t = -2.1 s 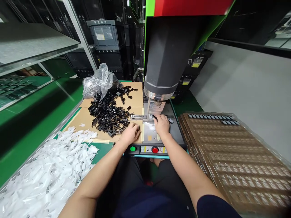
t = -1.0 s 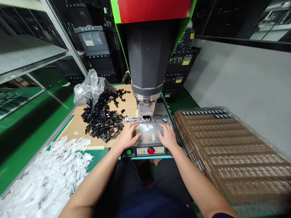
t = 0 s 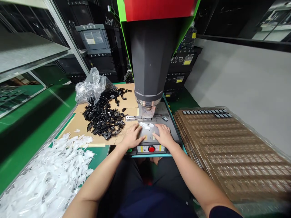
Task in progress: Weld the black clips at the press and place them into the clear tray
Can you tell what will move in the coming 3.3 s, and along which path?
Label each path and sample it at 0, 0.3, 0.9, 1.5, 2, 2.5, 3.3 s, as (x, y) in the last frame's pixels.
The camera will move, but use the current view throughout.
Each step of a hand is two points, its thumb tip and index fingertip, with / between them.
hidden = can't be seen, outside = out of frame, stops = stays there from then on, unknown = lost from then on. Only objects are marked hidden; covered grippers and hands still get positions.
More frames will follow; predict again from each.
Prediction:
black plastic clip: (146, 117) (146, 117) (146, 117) (145, 116) (147, 129) (147, 134) (143, 134)
black plastic clip: (150, 117) (150, 117) (150, 117) (149, 116) (151, 129) (151, 134) (152, 133)
left hand: (144, 137)/(143, 128) (147, 135)/(146, 127) (142, 127)/(141, 131) (147, 118)/(147, 115) (148, 132)/(146, 127) (149, 139)/(147, 134) (143, 134)/(144, 129)
right hand: (154, 132)/(154, 125) (151, 131)/(151, 124) (157, 121)/(156, 121) (148, 116)/(149, 114) (150, 132)/(151, 127) (149, 137)/(151, 131) (154, 133)/(153, 128)

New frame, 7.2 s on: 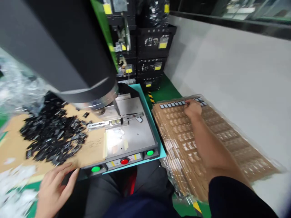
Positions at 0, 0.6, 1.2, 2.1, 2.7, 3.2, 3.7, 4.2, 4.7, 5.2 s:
black plastic clip: hidden hidden hidden hidden hidden (82, 116) (106, 140) (103, 140) (106, 134) (116, 120)
black plastic clip: hidden hidden hidden hidden hidden hidden (96, 145) (94, 146) (96, 136) (111, 121)
small silver-white plate: hidden (119, 132) (111, 129) (112, 123) (112, 120) (112, 120) (112, 120) (112, 120) (112, 120) hidden
small silver-white plate: hidden (122, 131) (122, 127) (119, 122) (117, 119) (117, 119) (117, 119) (117, 119) (117, 119) hidden
left hand: (76, 174)/(75, 169) (116, 139)/(119, 134) (108, 133)/(110, 133) (114, 128)/(114, 119) (85, 126)/(86, 119) (83, 120)/(85, 115) (101, 147)/(99, 136) (95, 147)/(100, 140) (98, 139)/(99, 133) (112, 123)/(113, 119)
right hand: (186, 105)/(185, 103) (122, 134)/(119, 128) (125, 130)/(123, 130) (119, 127)/(112, 118) (126, 128)/(122, 121) (127, 128)/(124, 121) (125, 132)/(121, 127) (103, 143)/(104, 138) (109, 136)/(106, 132) (117, 123)/(115, 118)

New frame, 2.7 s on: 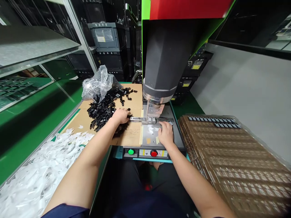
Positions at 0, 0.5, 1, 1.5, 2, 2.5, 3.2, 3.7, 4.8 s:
black plastic clip: hidden (131, 110) (144, 133) (141, 132) (145, 128) (154, 120) (154, 122) (155, 120) hidden
black plastic clip: hidden hidden (137, 134) (136, 134) (139, 127) (150, 120) (151, 121) (151, 119) hidden
left hand: (129, 119)/(130, 114) (131, 113)/(131, 110) (139, 137)/(139, 128) (136, 135)/(139, 132) (139, 130)/(140, 126) (151, 122)/(150, 119) (150, 124)/(150, 121) (149, 127)/(147, 119) (140, 147)/(140, 136)
right hand: (161, 129)/(158, 122) (161, 129)/(159, 122) (160, 131)/(157, 127) (142, 135)/(142, 131) (148, 131)/(145, 127) (153, 123)/(153, 118) (154, 125)/(153, 118) (158, 129)/(158, 120) (164, 138)/(163, 133)

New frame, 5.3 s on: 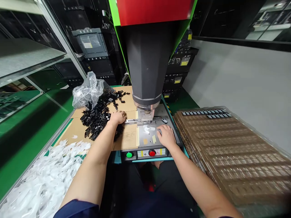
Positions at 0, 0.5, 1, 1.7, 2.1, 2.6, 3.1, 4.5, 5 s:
black plastic clip: hidden hidden (149, 118) (151, 136) (152, 139) (154, 141) (153, 142) stops
black plastic clip: hidden hidden (144, 119) (147, 136) (147, 139) (144, 142) (145, 142) (145, 144) (145, 144)
small silver-white plate: hidden hidden hidden (148, 136) (149, 140) (144, 143) (144, 144) (145, 145) (144, 146)
small silver-white plate: hidden hidden hidden (149, 136) (150, 140) (154, 142) (155, 141) hidden (154, 143)
left hand: (126, 115)/(125, 113) (124, 115)/(123, 115) (146, 121)/(147, 118) (149, 141)/(146, 135) (150, 144)/(147, 138) (144, 141)/(145, 138) stops
right hand: (159, 131)/(157, 129) (158, 131)/(157, 128) (148, 120)/(148, 117) (150, 140)/(150, 133) (151, 143)/(151, 136) (154, 139)/(153, 133) (155, 140)/(152, 134) (154, 143)/(157, 142) (154, 147)/(156, 146)

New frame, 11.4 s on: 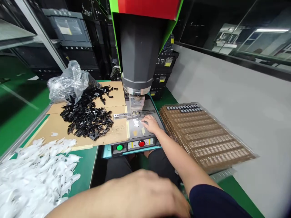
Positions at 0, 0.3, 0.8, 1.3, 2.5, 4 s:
small silver-white plate: (135, 122) (135, 122) (134, 117) (132, 114) hidden (134, 112)
small silver-white plate: (137, 125) (137, 125) (143, 119) (141, 113) hidden (137, 111)
black plastic clip: hidden hidden hidden hidden (111, 122) (123, 122)
left hand: outside (132, 124)/(134, 122) (134, 120)/(133, 122) (131, 116)/(131, 116) (110, 125)/(111, 118) (123, 125)/(122, 119)
right hand: (143, 123)/(141, 122) (144, 122)/(142, 121) (146, 120)/(144, 120) (143, 115)/(139, 112) (127, 120)/(124, 117) (121, 122)/(124, 121)

